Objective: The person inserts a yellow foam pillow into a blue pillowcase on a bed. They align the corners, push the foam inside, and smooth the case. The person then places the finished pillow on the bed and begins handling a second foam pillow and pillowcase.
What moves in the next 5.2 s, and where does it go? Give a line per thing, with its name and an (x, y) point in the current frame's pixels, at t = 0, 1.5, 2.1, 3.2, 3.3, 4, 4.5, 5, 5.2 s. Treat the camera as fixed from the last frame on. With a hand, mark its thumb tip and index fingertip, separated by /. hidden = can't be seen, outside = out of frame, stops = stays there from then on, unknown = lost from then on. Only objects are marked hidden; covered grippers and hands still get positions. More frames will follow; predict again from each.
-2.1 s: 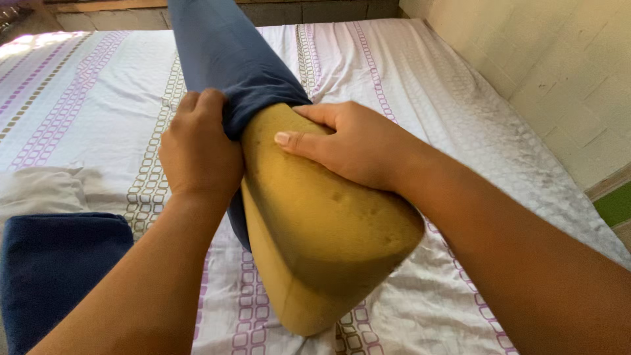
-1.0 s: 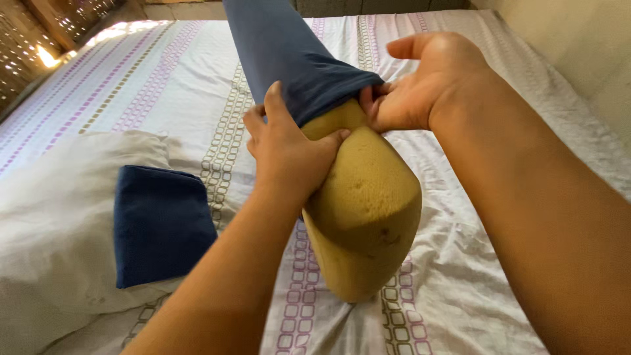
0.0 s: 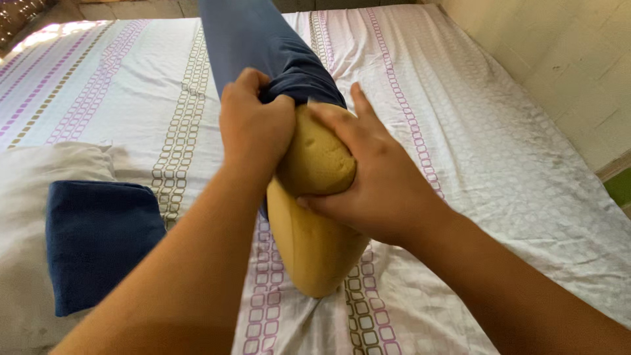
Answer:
yellow foam pillow: (314, 197) (318, 189) (304, 212) (297, 197) (304, 196) (331, 197) (383, 180) (412, 129) (407, 107)
blue pillowcase: (266, 49) (308, 88) (303, 69) (296, 46) (300, 47) (332, 89) (369, 93) (385, 65) (379, 54)
left hand: (282, 97)/(268, 81) (274, 119)/(262, 112) (244, 138)/(205, 131) (260, 116)/(248, 94) (267, 112)/(265, 89) (262, 211)/(248, 199) (288, 146)/(292, 149) (287, 106)/(284, 102) (276, 114)/(267, 105)
right hand: (297, 208)/(302, 105) (424, 178)/(447, 154) (362, 136)/(354, 125) (329, 124)/(320, 110) (321, 128)/(311, 104) (386, 143)/(409, 139) (487, 154)/(466, 172) (396, 125)/(372, 134) (390, 113)/(369, 117)

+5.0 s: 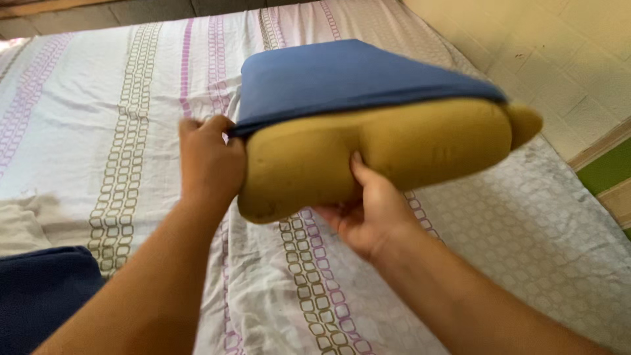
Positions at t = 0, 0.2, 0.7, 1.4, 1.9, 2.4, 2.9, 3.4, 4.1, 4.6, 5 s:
yellow foam pillow: (380, 148) (370, 125) (365, 141) (397, 70) (373, 104) (388, 135) (330, 133) (320, 196) (338, 262) (342, 276) (337, 227)
blue pillowcase: (340, 79) (331, 67) (336, 74) (253, 77) (310, 54) (344, 74) (307, 66) (299, 106) (310, 146) (308, 168) (304, 145)
left hand: (234, 136)/(230, 130) (223, 146)/(210, 137) (247, 125)/(249, 120) (285, 139)/(291, 129) (239, 132)/(214, 116) (289, 96)/(278, 114) (219, 115)/(217, 92) (224, 187)/(217, 171) (223, 253)/(256, 260) (233, 277)/(248, 276) (205, 243)/(221, 216)
right hand: (360, 149)/(336, 158) (352, 135)/(330, 139) (363, 145)/(339, 146) (366, 92)/(350, 82) (349, 113)/(338, 122) (366, 127)/(341, 145) (385, 115)/(340, 123) (450, 102)/(399, 101) (457, 219)/(434, 221) (438, 220)/(438, 224) (444, 186)/(428, 180)

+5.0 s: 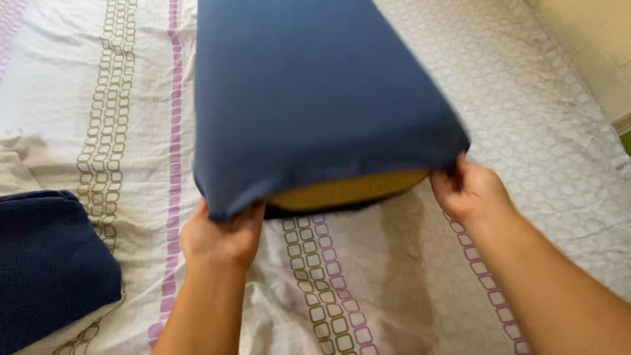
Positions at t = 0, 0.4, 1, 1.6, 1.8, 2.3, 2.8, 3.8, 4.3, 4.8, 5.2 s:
yellow foam pillow: (345, 189) (359, 142) (358, 44) (352, 65) (278, 80) (293, 160) (242, 172) (330, 151) (347, 201) (325, 137) (287, 69)
blue pillowcase: (315, 99) (303, 54) outside outside (263, 18) (275, 61) (264, 66) (283, 64) (315, 107) (309, 66) (205, 34)
left hand: (207, 197)/(225, 170) (175, 119)/(209, 127) (214, 94)/(225, 118) (178, 105)/(198, 121) (134, 131)/(158, 128) (159, 165)/(187, 154) (320, 162)/(327, 128) (308, 187)/(303, 157) (282, 242)/(281, 232) (292, 225)/(286, 192) (298, 153)/(300, 112)
right hand: (462, 154)/(446, 147) (311, 128)/(275, 151) (286, 10)/(266, 32) (244, 30)/(227, 44) (289, 54)/(229, 111) (382, 165)/(394, 144) (352, 105)/(352, 100) (406, 85)/(412, 79) (397, 171)/(378, 192) (405, 99)/(360, 133) (391, 47)/(358, 62)

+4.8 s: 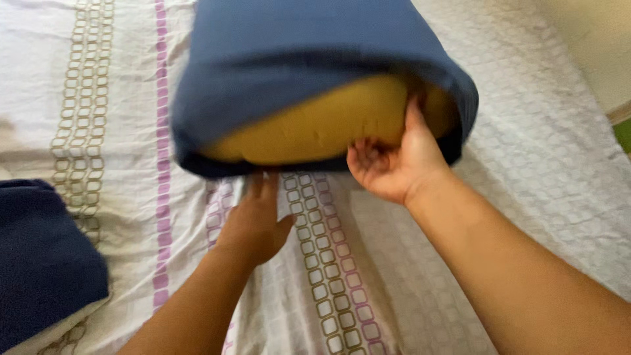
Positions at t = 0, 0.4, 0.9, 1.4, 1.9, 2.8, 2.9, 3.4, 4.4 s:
yellow foam pillow: (330, 123) (293, 48) (315, 42) (317, 66) (397, 12) (315, 150) (365, 154) (367, 141) (333, 164)
blue pillowcase: (315, 44) (204, 3) outside outside outside (318, 48) (309, 59) (298, 27) (316, 71)
left hand: (293, 214)/(288, 180) (305, 140)/(309, 95) (290, 159)/(259, 133) (296, 152)/(271, 138) (313, 101)/(310, 105) (294, 189)/(295, 166) (292, 192)/(294, 168) (335, 106)/(347, 86) (321, 164)/(311, 146)
right hand: (418, 84)/(367, 119) (409, 26)/(370, 42) (425, 7)/(391, 19) (425, 25)/(390, 34) (324, 75)/(331, 75) (329, 164)/(336, 160) (313, 173)/(317, 176) (282, 192)/(281, 177) (394, 202)/(381, 172)

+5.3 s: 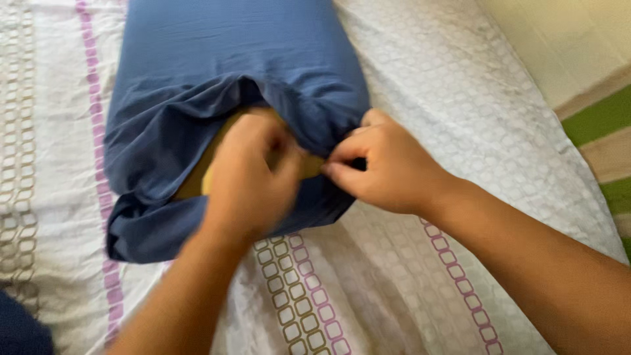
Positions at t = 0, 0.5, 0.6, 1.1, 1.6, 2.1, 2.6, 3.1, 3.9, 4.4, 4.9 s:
yellow foam pillow: (222, 158) (266, 166) (253, 175) (250, 176) (218, 171) (246, 166) (270, 164) (241, 189) (168, 180) (315, 161) hidden
blue pillowcase: (237, 64) (231, 86) (229, 90) (216, 90) (198, 84) (205, 103) (240, 100) (255, 97) (195, 88) (217, 104) (216, 109)
left hand: (299, 146)/(286, 140) (302, 201)/(302, 190) (294, 208)/(292, 197) (276, 220)/(269, 204) (258, 230)/(244, 218) (259, 206)/(231, 199) (229, 220)/(200, 212) (234, 221)/(212, 213) (100, 196)/(68, 170) (186, 210)/(180, 206) (130, 215)/(137, 200)
right hand: (329, 171)/(336, 168) (329, 146)/(341, 96) (331, 160)/(341, 125) (346, 166)/(332, 166) (311, 199)/(277, 168) (273, 198)/(287, 185) (314, 150)/(321, 154) (254, 204)/(257, 198) (190, 211)/(197, 190) (204, 207)/(197, 182) (176, 187)/(166, 171)

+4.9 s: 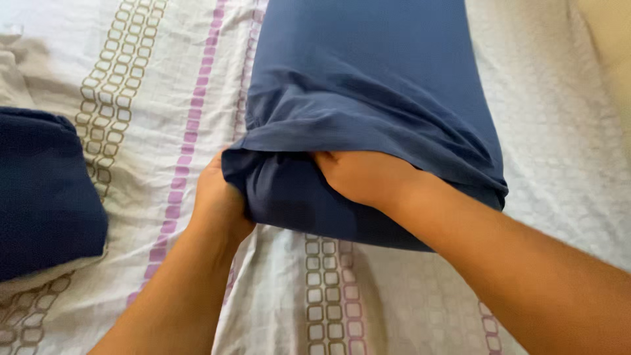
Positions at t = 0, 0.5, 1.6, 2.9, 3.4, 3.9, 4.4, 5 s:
blue pillowcase: (370, 94) (328, 111) (342, 121) (493, 164) (351, 120) (317, 88) (374, 80) (279, 79)
left hand: (250, 149)/(258, 140) (233, 113)/(257, 93) (176, 218)/(183, 203) (298, 179)/(302, 178) (302, 175)/(298, 181) (387, 181)/(392, 172) (476, 163)/(489, 128) (513, 25)/(489, 38)
right hand: (309, 145)/(303, 128) (353, 14)/(343, 3) (435, 265)/(431, 236) (618, 158)/outside (439, 214)/(463, 207) (393, 204)/(386, 207) (534, 117)/(477, 105) (510, 81)/(490, 23)

